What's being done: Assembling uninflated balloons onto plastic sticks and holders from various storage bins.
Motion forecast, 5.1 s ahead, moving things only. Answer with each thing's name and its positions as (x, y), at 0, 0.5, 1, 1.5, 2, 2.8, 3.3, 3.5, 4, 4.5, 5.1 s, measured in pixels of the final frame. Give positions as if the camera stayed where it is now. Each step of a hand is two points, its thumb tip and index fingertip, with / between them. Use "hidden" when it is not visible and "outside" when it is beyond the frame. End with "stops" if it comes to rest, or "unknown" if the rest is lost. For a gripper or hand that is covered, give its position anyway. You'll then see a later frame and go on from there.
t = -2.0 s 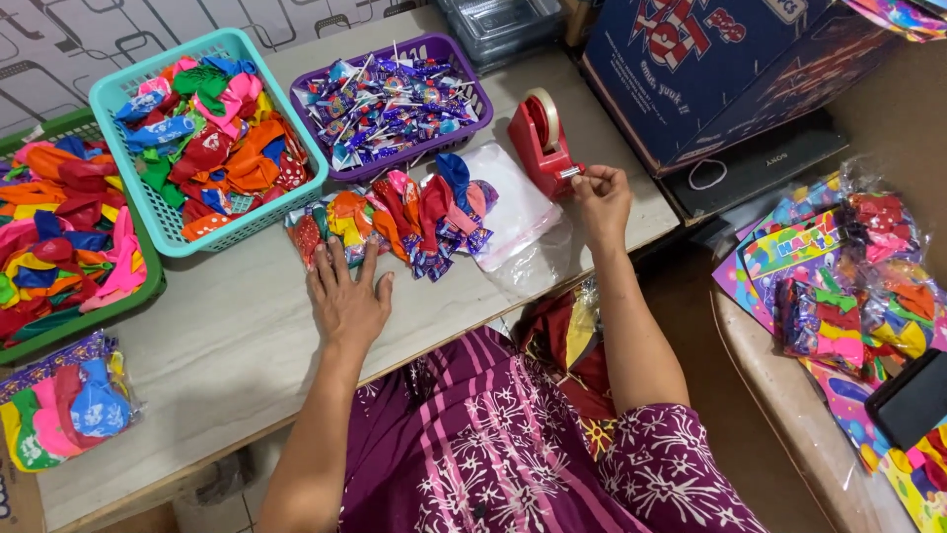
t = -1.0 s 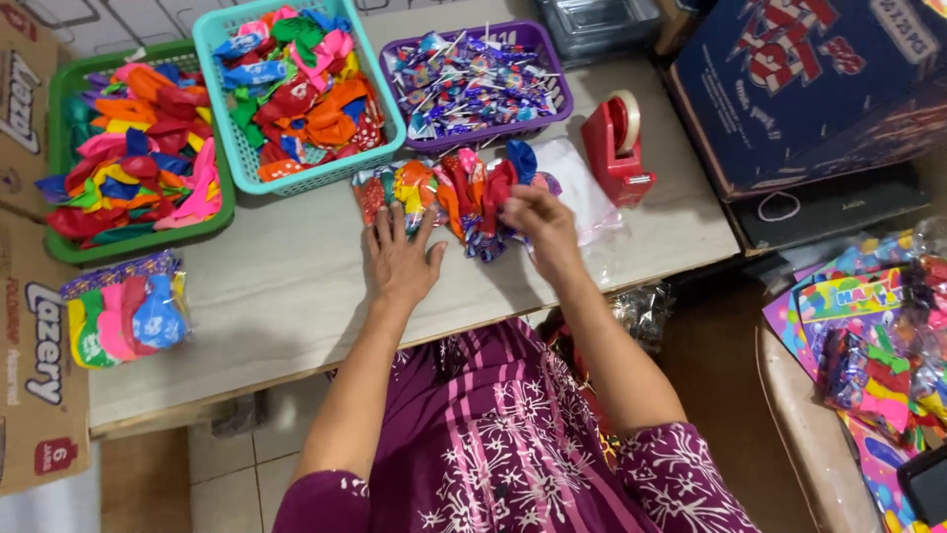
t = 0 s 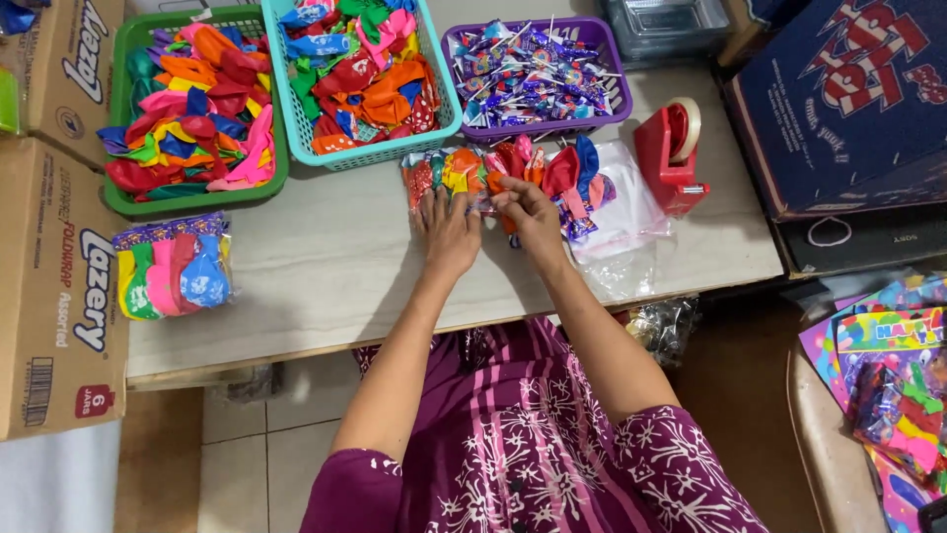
left hand: (476, 211)/(473, 202) (477, 208)/(480, 207) (475, 208)/(478, 210) (477, 219)/(473, 197) (465, 205)/(460, 204) (467, 201)/(461, 199) (465, 200)/(459, 197) (464, 201)/(460, 197) (466, 201)/(460, 198) (466, 200)/(460, 197) (430, 207)/(426, 200)
right hand: (501, 203)/(502, 178) (489, 214)/(490, 188) (493, 212)/(489, 195) (516, 187)/(515, 187) (508, 201)/(506, 201) (495, 182)/(492, 183) (484, 192)/(482, 194) (482, 189)/(481, 192) (480, 191)/(483, 183) (493, 204)/(477, 192) (486, 207)/(479, 190)

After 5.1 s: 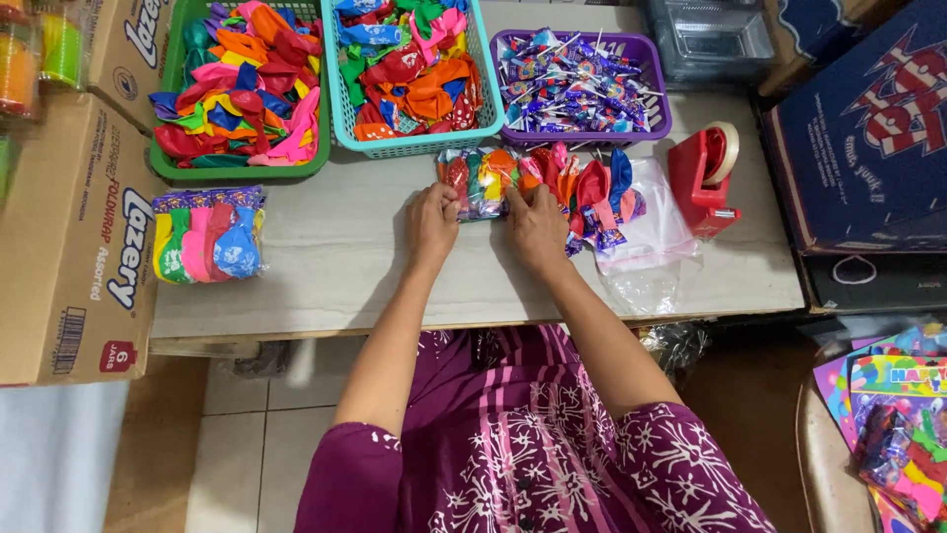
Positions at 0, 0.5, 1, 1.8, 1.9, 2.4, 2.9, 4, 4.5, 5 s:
left hand: (457, 204)/(454, 197) (467, 189)/(455, 167) (681, 218)/(691, 189) (698, 224)/(701, 208) (698, 223)/(703, 207) (701, 224)/(704, 207) (699, 226)/(707, 204) (450, 212)/(449, 214) stops
right hand: (512, 209)/(507, 192) (561, 207)/(558, 187) (752, 213)/(751, 209) (726, 203)/(722, 211) (731, 206)/(727, 213) (726, 221)/(741, 215) (743, 228)/(758, 217) (487, 199)/(487, 200) (461, 186)/(462, 198) (461, 190)/(457, 192)

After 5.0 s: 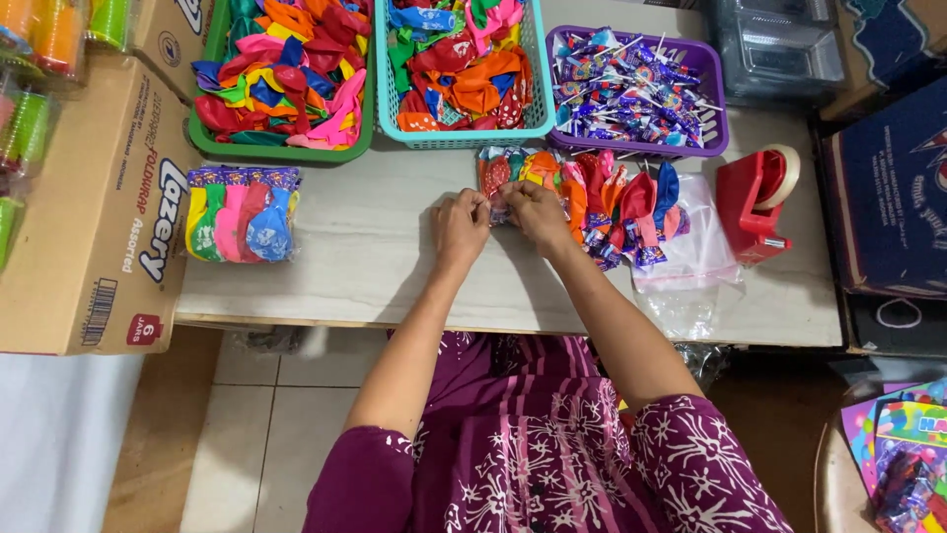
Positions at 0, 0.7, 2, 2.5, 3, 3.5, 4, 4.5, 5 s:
clear packet of multicolored balloons: (518, 181) (517, 182) (512, 184) (501, 215) (495, 218) (492, 221) (496, 217) (459, 232) (274, 208)
left hand: (488, 206)/(484, 206) (486, 200)/(484, 192) (503, 191)/(503, 170) (478, 196)/(479, 188) (492, 221)/(493, 185) (494, 228)/(490, 190) (466, 229)/(458, 225) (431, 263)/(411, 230) (230, 246)/(220, 230)
right hand: (504, 190)/(499, 191) (532, 204)/(523, 188) (550, 169)/(551, 160) (547, 163)/(533, 145) (501, 218)/(496, 187) (498, 219)/(496, 187) (541, 208)/(545, 193) (483, 230)/(486, 212) (311, 208)/(308, 180)

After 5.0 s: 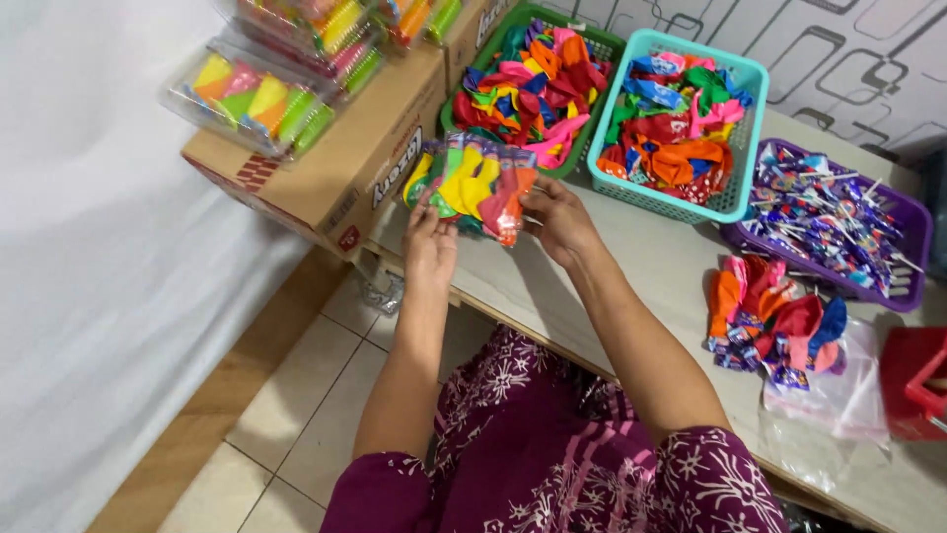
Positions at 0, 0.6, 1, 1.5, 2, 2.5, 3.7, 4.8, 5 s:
clear packet of multicolored balloons: (476, 188) (445, 183) (449, 182) (449, 173) stops
left hand: (434, 202)/(429, 188) (395, 190)/(387, 180) (392, 199)/(380, 197) (406, 173)/(397, 187) (404, 194)/(382, 195) (574, 213)/(570, 185) (708, 301)/(726, 290) (740, 176)/(760, 170) (736, 176)/(753, 170)
right hand: (516, 197)/(520, 176) (474, 188)/(481, 174) (497, 177)/(508, 173) (475, 163)/(492, 162) (522, 182)/(525, 173) (670, 239)/(666, 227) (833, 359)/(839, 348) (764, 201)/(759, 188) (772, 195)/(769, 181)

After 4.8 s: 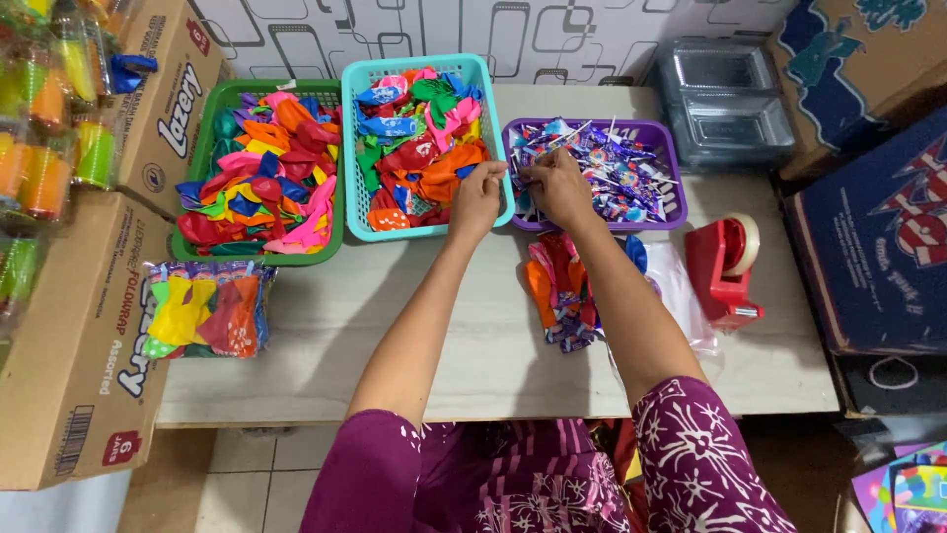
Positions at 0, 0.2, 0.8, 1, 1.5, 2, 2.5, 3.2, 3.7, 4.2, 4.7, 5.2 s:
purple-wrapped lollipop on white stick: hidden (554, 153) (517, 206) (503, 210) (478, 177) (464, 207) (466, 197) (491, 275) (474, 290) (472, 284) (481, 285) (492, 286)
red balloon with white print: (411, 154) (411, 154) (411, 154) (411, 154) (412, 152) (422, 172) (434, 194) (447, 242) (434, 236) (446, 232) (462, 225) (475, 238)
left hand: (492, 181)/(506, 166) (488, 182)/(501, 168) (503, 203)/(507, 186) (496, 216)/(498, 203) (407, 180)/(411, 171) (416, 182)/(417, 174) (431, 191)/(435, 188) (443, 244)/(451, 236) (457, 235)/(452, 237) (474, 246)/(464, 225) (468, 250)/(460, 234) (483, 270)/(481, 266)
right hand: (533, 184)/(524, 173) (535, 177)/(526, 166) (520, 216)/(531, 198) (505, 218)/(504, 196) (478, 198)/(480, 190) (467, 223)/(473, 222) (465, 212)/(459, 207) (484, 261)/(485, 262) (469, 298)/(470, 283) (474, 287)/(482, 254) (485, 276)/(486, 257) (495, 281)/(496, 271)

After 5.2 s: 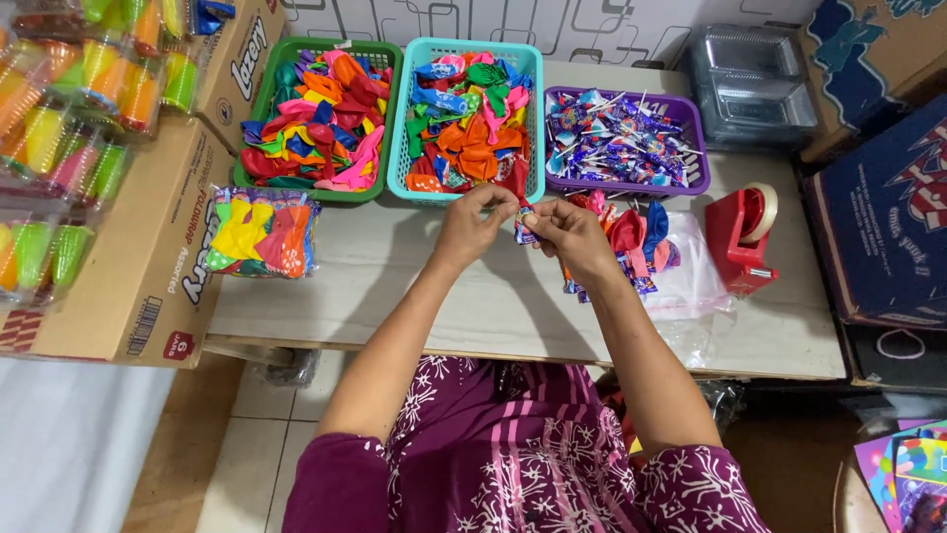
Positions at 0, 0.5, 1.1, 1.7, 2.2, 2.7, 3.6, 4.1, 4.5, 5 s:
purple-wrapped lollipop on white stick: (525, 224) (536, 228) (542, 233) (557, 246) hidden hidden hidden hidden hidden hidden
red balloon with white print: (513, 178) (537, 167) (554, 190) (570, 206) (575, 225) (570, 217) stops
purple-wrapped lollipop on white stick: hidden hidden hidden hidden hidden hidden hidden (564, 118) (563, 115) (479, 153)
left hand: (519, 206)/(517, 203) (523, 209)/(524, 215) (540, 224)/(536, 214) (557, 236)/(552, 229) (570, 263)/(574, 229) (551, 195)/(567, 177) (519, 152)/(528, 137) (520, 158)/(530, 145) (493, 145)/(499, 133) (441, 167)/(436, 151)
right hand: (528, 218)/(530, 212) (539, 207)/(543, 206) (554, 213)/(556, 213) (575, 231)/(579, 220) (588, 260)/(587, 249) (597, 197)/(596, 187) (569, 110)/(582, 118) (561, 110)/(571, 123) (553, 108)/(562, 111) (472, 151)/(476, 145)

